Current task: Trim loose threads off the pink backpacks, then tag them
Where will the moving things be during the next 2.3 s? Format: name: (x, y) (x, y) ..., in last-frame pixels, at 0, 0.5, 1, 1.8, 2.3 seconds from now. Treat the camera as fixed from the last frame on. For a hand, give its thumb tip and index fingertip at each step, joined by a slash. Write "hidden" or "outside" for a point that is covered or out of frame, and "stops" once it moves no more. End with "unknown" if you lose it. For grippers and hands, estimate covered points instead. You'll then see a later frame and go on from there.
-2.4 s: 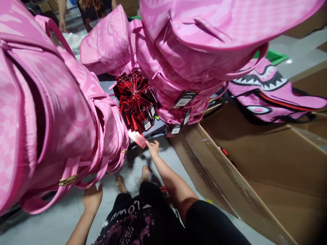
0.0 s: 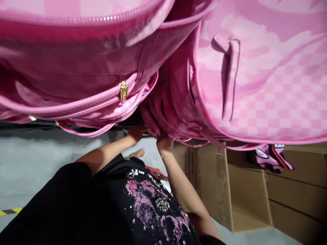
red and black hang tag: (147, 135) (148, 138) (148, 142) hidden hidden
left hand: (143, 132)/(148, 130) (152, 133)/(156, 132) (153, 139)/(157, 131) (159, 138)/(159, 138) (158, 138)/(158, 138)
right hand: (159, 136)/(157, 133) (164, 135)/(161, 135) (162, 139)/(162, 140) (161, 136)/(163, 135) (163, 134)/(162, 135)

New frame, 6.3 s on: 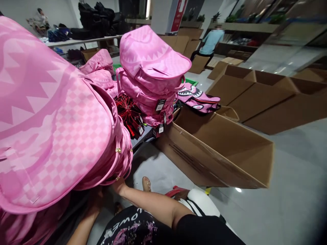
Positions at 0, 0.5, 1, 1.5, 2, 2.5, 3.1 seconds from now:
red and black hang tag: hidden hidden hidden hidden (152, 138) (128, 166) (89, 209)

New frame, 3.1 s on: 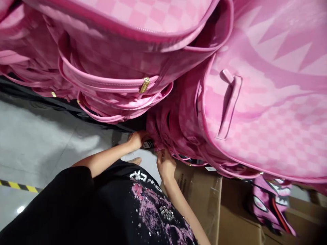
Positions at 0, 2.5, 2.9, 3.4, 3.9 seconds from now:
red and black hang tag: (148, 144) (156, 147) (159, 153) (153, 149) (152, 149)
left hand: (147, 136)/(151, 136) (153, 137)/(160, 140) (160, 141)/(166, 144) (157, 141)/(162, 142) (156, 142)/(159, 143)
right hand: (161, 152)/(161, 148) (167, 147)/(164, 147) (171, 141)/(166, 139) (168, 139)/(164, 140) (167, 140)/(163, 140)

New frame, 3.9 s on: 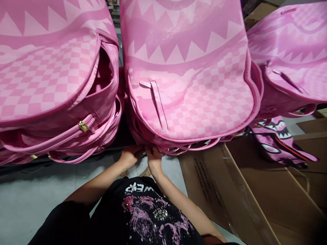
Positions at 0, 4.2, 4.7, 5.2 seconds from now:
left hand: (141, 151)/(144, 150) (145, 154)/(150, 149) (155, 165)/(153, 155) (219, 137)/(216, 132)
right hand: (146, 146)/(145, 147) (151, 149)/(150, 152) (174, 155)/(171, 158) (199, 111)/(196, 110)

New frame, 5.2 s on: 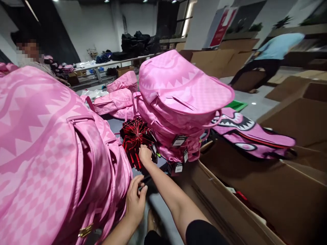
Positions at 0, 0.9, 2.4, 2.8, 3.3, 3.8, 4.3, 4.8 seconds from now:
red and black hang tag: hidden (155, 169) hidden hidden outside outside outside outside
left hand: (143, 186)/(143, 178) (148, 146)/(144, 140) outside outside outside outside outside outside
right hand: (140, 148)/(140, 146) (151, 161)/(151, 164) outside outside outside outside outside outside

